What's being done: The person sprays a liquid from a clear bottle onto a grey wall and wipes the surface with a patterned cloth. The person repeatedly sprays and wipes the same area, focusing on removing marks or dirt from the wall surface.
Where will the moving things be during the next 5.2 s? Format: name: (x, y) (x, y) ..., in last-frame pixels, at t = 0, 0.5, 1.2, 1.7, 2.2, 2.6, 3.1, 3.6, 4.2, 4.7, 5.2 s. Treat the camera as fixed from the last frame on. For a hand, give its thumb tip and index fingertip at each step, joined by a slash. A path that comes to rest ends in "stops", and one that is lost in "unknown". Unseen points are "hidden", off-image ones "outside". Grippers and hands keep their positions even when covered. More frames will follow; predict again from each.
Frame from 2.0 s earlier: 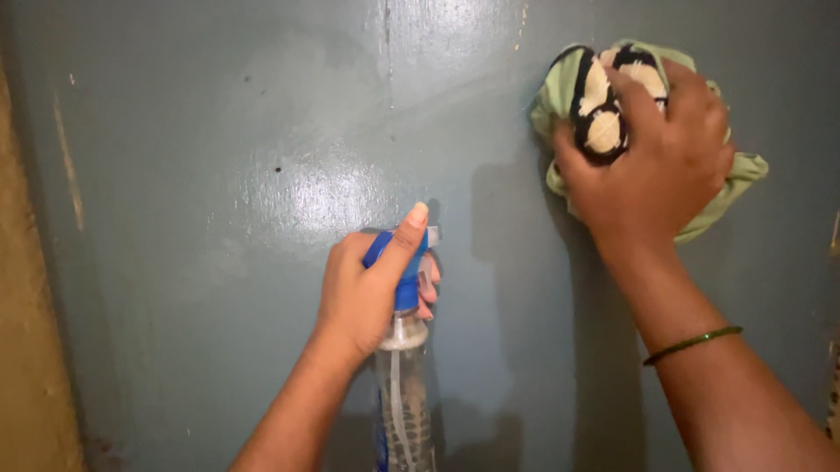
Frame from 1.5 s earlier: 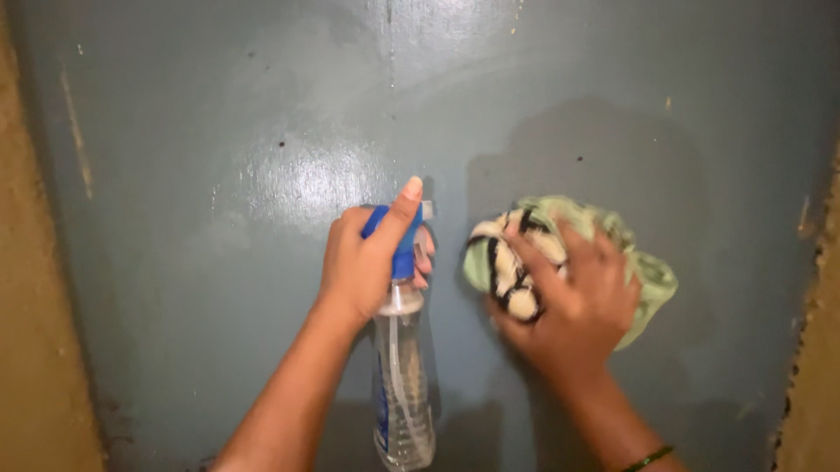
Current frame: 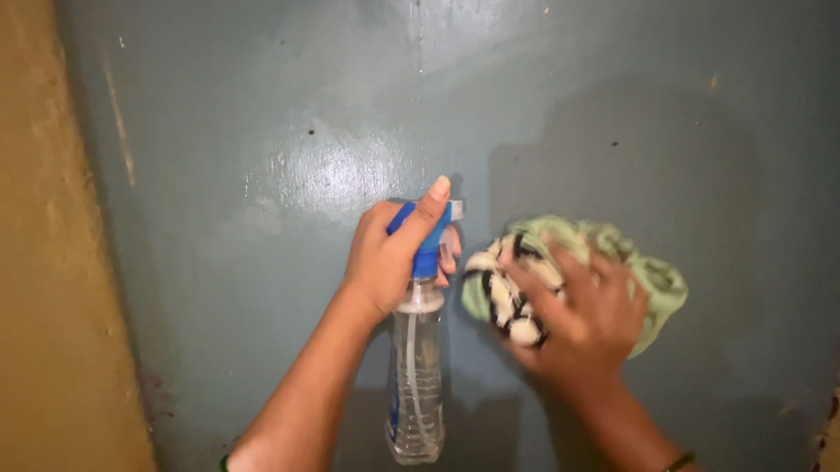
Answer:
clear spray bottle with blue trigger head: (419, 330) (418, 341) (416, 337) (423, 337) (389, 400) (343, 415) (331, 404) (315, 418) outside (252, 453) outside
green cloth with black and cream pattern: (571, 282) (542, 434) (647, 145) (596, 276) (554, 414) (544, 341) (555, 184) (466, 334) (423, 317) (390, 260) (359, 356)
left hand: (440, 183)/(451, 250) (443, 185)/(449, 254) (452, 192)/(450, 257) (459, 190)/(454, 253) (409, 249)/(417, 294) (387, 288)/(385, 311) (379, 304)/(361, 345) (329, 294)/(347, 325) (265, 365)/(280, 396) (265, 374)/(284, 398) (254, 374)/(279, 410)
right hand: (499, 311)/(508, 259) (489, 452)/(479, 424) (580, 164)/(607, 120) (520, 301)/(542, 240) (490, 432)/(495, 386) (473, 372)/(481, 309) (473, 189)/(498, 147) (411, 374)/(394, 321) (380, 373)/(345, 316) (325, 293)/(312, 237) (304, 395)/(288, 339)

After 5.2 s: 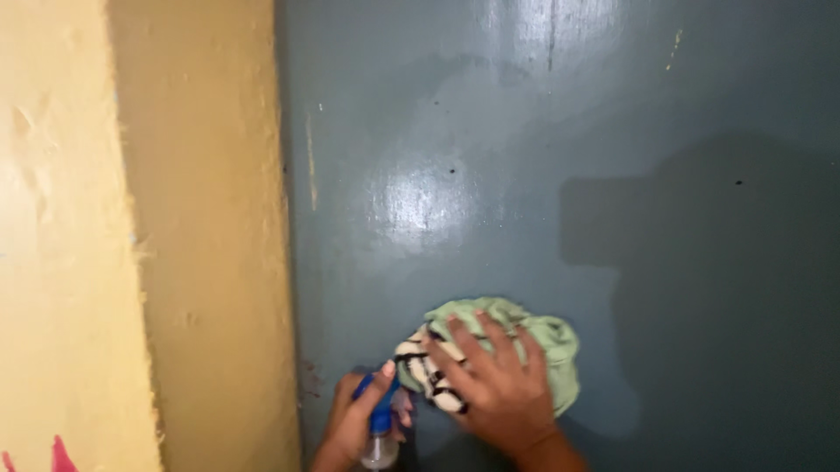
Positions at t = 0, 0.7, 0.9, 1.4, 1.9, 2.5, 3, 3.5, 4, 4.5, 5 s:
clear spray bottle with blue trigger head: (379, 454) (382, 418) (381, 423) (338, 447) (305, 471) outside (385, 445) outside outside stops
green cloth with black and cream pattern: (488, 357) (517, 191) (441, 231) (365, 340) (387, 384) (535, 413) (649, 262) (602, 355) outside (623, 313) (536, 455)
left hand: (387, 366)/(402, 402) (393, 365)/(403, 402) (388, 371)/(400, 408) (337, 425)/(351, 436) (318, 415)/(337, 453) (395, 391)/(411, 423) (397, 398)/(411, 418) (402, 401)/(415, 423) (407, 401)/(417, 440) stops
right hand: (439, 385)/(432, 335) (446, 207)/(460, 160) (381, 265)/(381, 212) (325, 379)/(304, 342) (344, 452)/(335, 409) (494, 436)/(472, 406) (574, 275)/(588, 226) (536, 361)/(538, 329) outside (558, 348)/(567, 298) (482, 467)/(473, 433)

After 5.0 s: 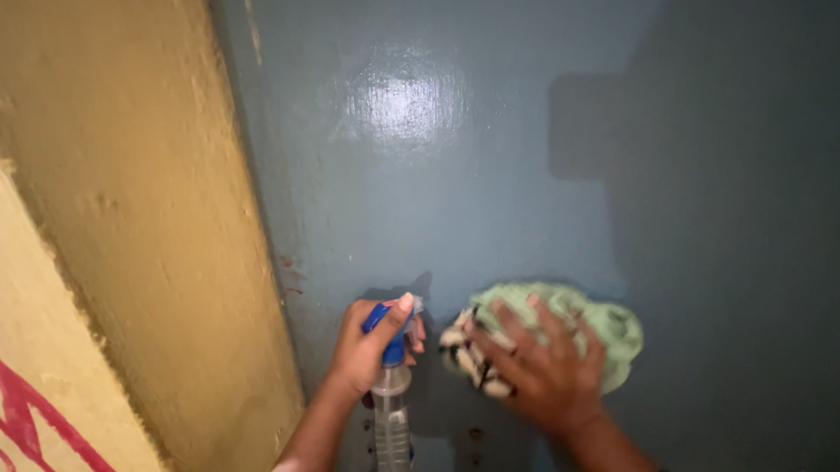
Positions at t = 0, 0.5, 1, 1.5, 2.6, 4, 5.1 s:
green cloth with black and cream pattern: (542, 338) (536, 394) (566, 277) (503, 413) (582, 440) (593, 447) (510, 408)
left hand: (406, 296)/(418, 332) (415, 297)/(419, 336) (412, 298)/(419, 336) (414, 299)/(419, 338) (429, 307)/(424, 342) stops
right hand: (484, 352)/(475, 321) (497, 418)/(467, 392) (502, 298)/(497, 260) (459, 432)/(436, 409) (535, 453)/(522, 423) (558, 455)/(534, 433) (467, 423)/(450, 398)

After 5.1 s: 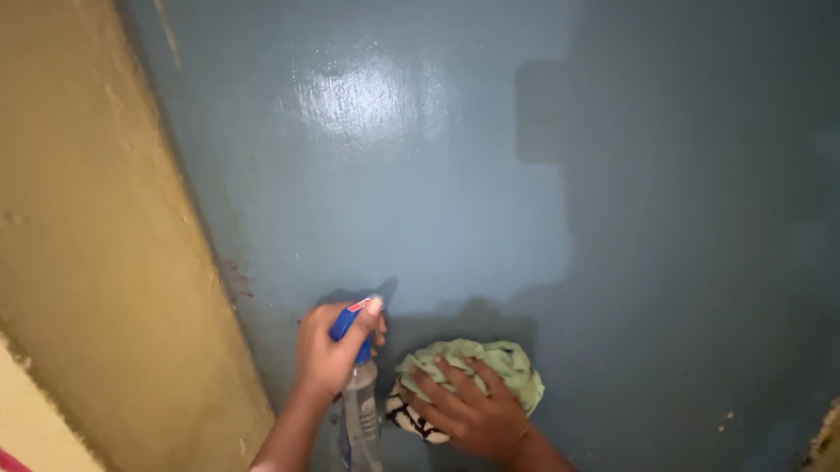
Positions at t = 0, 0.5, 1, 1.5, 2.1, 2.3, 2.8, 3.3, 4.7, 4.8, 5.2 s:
clear spray bottle with blue trigger head: (360, 393) (362, 390) (363, 387) (361, 389) (360, 387) (363, 387) (363, 378) (363, 387) (481, 365) stops
green cloth with black and cream pattern: (465, 385) (669, 221) (679, 269) (550, 413) (677, 249) (748, 204) (604, 315) (562, 392) (676, 385) (689, 375) outside
left hand: (379, 301)/(377, 333) (378, 299)/(379, 330) (376, 299)/(379, 330) (378, 301)/(378, 332) (377, 303)/(378, 333) (377, 305)/(378, 333) (376, 307)/(378, 330) (376, 299)/(381, 326) (495, 271)/(500, 309) stops
right hand: (425, 404)/(407, 382) (601, 253)/(612, 204) (612, 286)/(637, 247) (501, 423)/(496, 406) (617, 280)/(632, 229) (680, 208)/(725, 171) (553, 318)/(558, 286) (516, 407)/(503, 380) (624, 384)/(643, 351) (640, 384)/(656, 344) (814, 204)/outside

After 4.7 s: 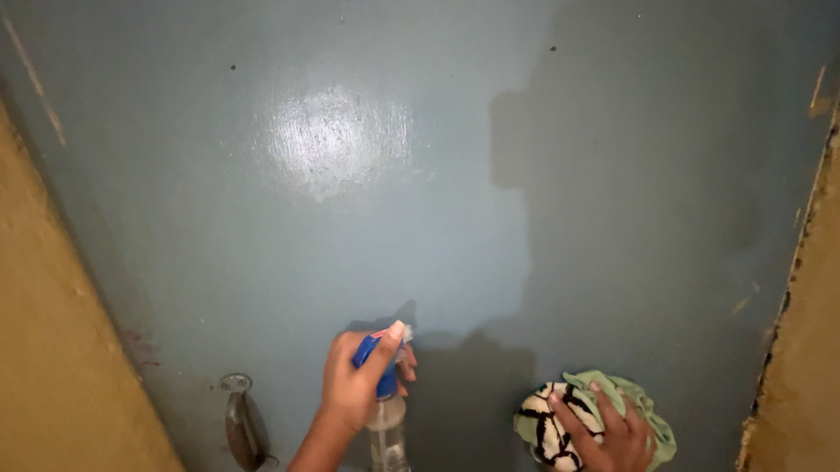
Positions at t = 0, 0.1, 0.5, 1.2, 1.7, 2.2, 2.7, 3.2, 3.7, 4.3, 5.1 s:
clear spray bottle with blue trigger head: (386, 425) (386, 425) (386, 426) (388, 426) (385, 428) (381, 429) (382, 426) (382, 427) (379, 430) (380, 418) (365, 442)
green cloth with black and cream pattern: (593, 422) (603, 411) (728, 239) (714, 343) (631, 426) (581, 401) (733, 275) (544, 342) (525, 351) (643, 226) (501, 295)
left hand: (397, 326)/(409, 362) (397, 326)/(409, 359) (396, 329)/(407, 363) (397, 330)/(408, 361) (397, 331)/(409, 363) (399, 331)/(405, 370) (401, 334)/(406, 368) (401, 335)/(406, 370) (400, 333)/(404, 374) (401, 335)/(401, 374) (380, 347)/(390, 383)
right hand: (548, 424)/(560, 390) (562, 423)/(571, 382) (677, 244)/(715, 210) (675, 342)/(718, 326) (588, 418)/(627, 396) (540, 400)/(557, 359) (704, 272)/(750, 255) (495, 352)/(503, 308) (480, 357)/(476, 322) (596, 224)/(633, 186) (447, 308)/(443, 260)

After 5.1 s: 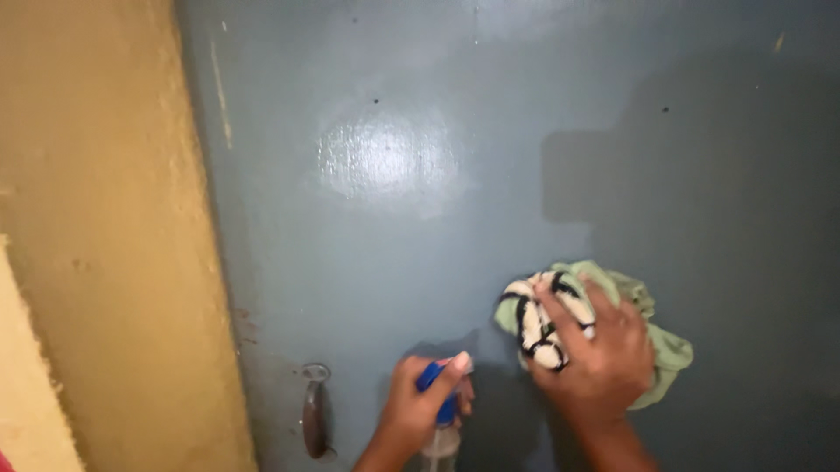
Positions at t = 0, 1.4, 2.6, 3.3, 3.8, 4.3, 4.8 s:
clear spray bottle with blue trigger head: (440, 446) (265, 388) (287, 352) (285, 353) (250, 352) (213, 358) (182, 358)
green cloth with black and cream pattern: (591, 328) (439, 398) (388, 188) (376, 221) (376, 225) (376, 226) (322, 345)
left hand: (462, 358)/(465, 395) (276, 262)/(251, 274) (330, 239)/(295, 260) (332, 241)/(302, 267) (275, 235)/(267, 282) (233, 233)/(236, 256) (183, 212)/(220, 256)
right hand: (532, 332)/(537, 287) (394, 396)/(385, 377) (335, 202)/(321, 145) (328, 224)/(313, 183) (321, 235)/(314, 189) (327, 242)/(312, 193) (284, 380)/(245, 342)

